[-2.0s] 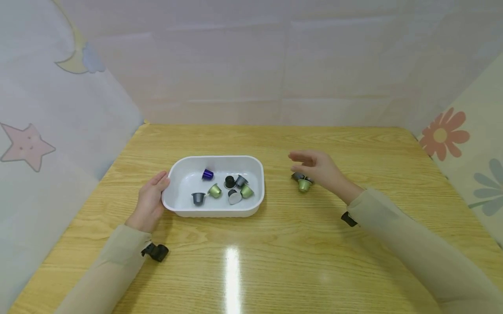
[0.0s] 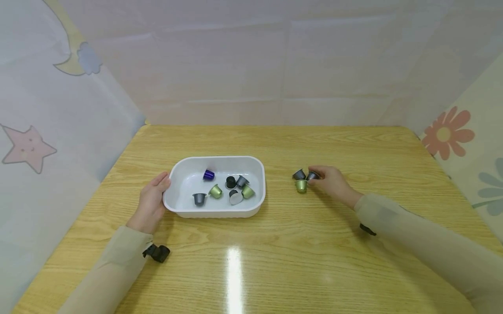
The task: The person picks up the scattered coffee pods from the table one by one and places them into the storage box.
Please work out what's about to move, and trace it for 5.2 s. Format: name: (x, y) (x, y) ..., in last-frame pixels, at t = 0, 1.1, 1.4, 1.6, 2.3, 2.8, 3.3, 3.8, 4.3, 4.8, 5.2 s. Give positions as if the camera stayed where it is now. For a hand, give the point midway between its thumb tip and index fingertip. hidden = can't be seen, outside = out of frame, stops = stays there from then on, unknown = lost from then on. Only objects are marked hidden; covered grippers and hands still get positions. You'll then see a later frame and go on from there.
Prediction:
gray coffee pod: (313, 176) (311, 172) (307, 169) (302, 168) (283, 165) (271, 165) (255, 165) (241, 166) (226, 169) (215, 168) (209, 171)
right hand: (314, 175) (312, 170) (309, 168) (305, 167) (285, 165) (273, 165) (255, 165) (240, 165) (225, 170) (214, 168) (209, 171)

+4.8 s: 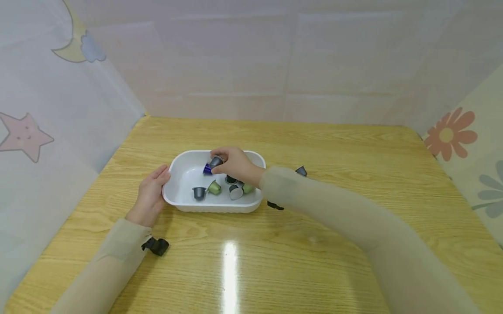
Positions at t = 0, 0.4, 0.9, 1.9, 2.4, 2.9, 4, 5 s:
gray coffee pod: (215, 162) (210, 165) (213, 179) stops
right hand: (215, 163) (210, 165) (211, 162) (266, 164) (288, 160) (302, 160) (304, 171) (303, 162)

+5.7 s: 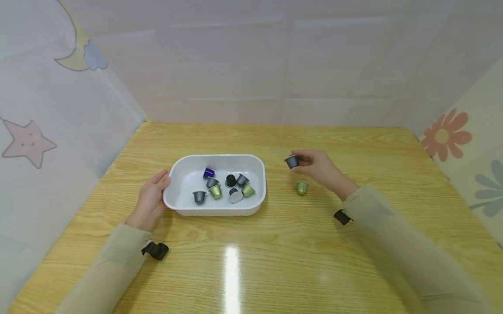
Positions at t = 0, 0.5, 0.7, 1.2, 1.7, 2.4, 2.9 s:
gray coffee pod: (292, 161) (282, 161) (276, 161) (262, 164) (254, 164) (248, 163) (247, 174)
right hand: (297, 161) (288, 160) (281, 160) (267, 164) (259, 164) (251, 162) (250, 161)

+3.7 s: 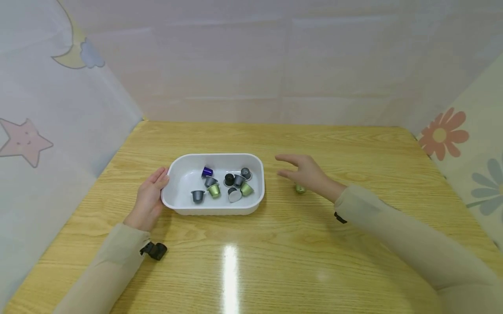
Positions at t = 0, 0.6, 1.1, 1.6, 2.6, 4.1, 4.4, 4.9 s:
green coffee pod: (299, 188) (299, 188) (299, 188) (300, 186) (297, 185) (265, 171) (257, 170) (242, 173)
right hand: (282, 165) (296, 176) (301, 179) (303, 182) (298, 187) (264, 173) (255, 173) (240, 176)

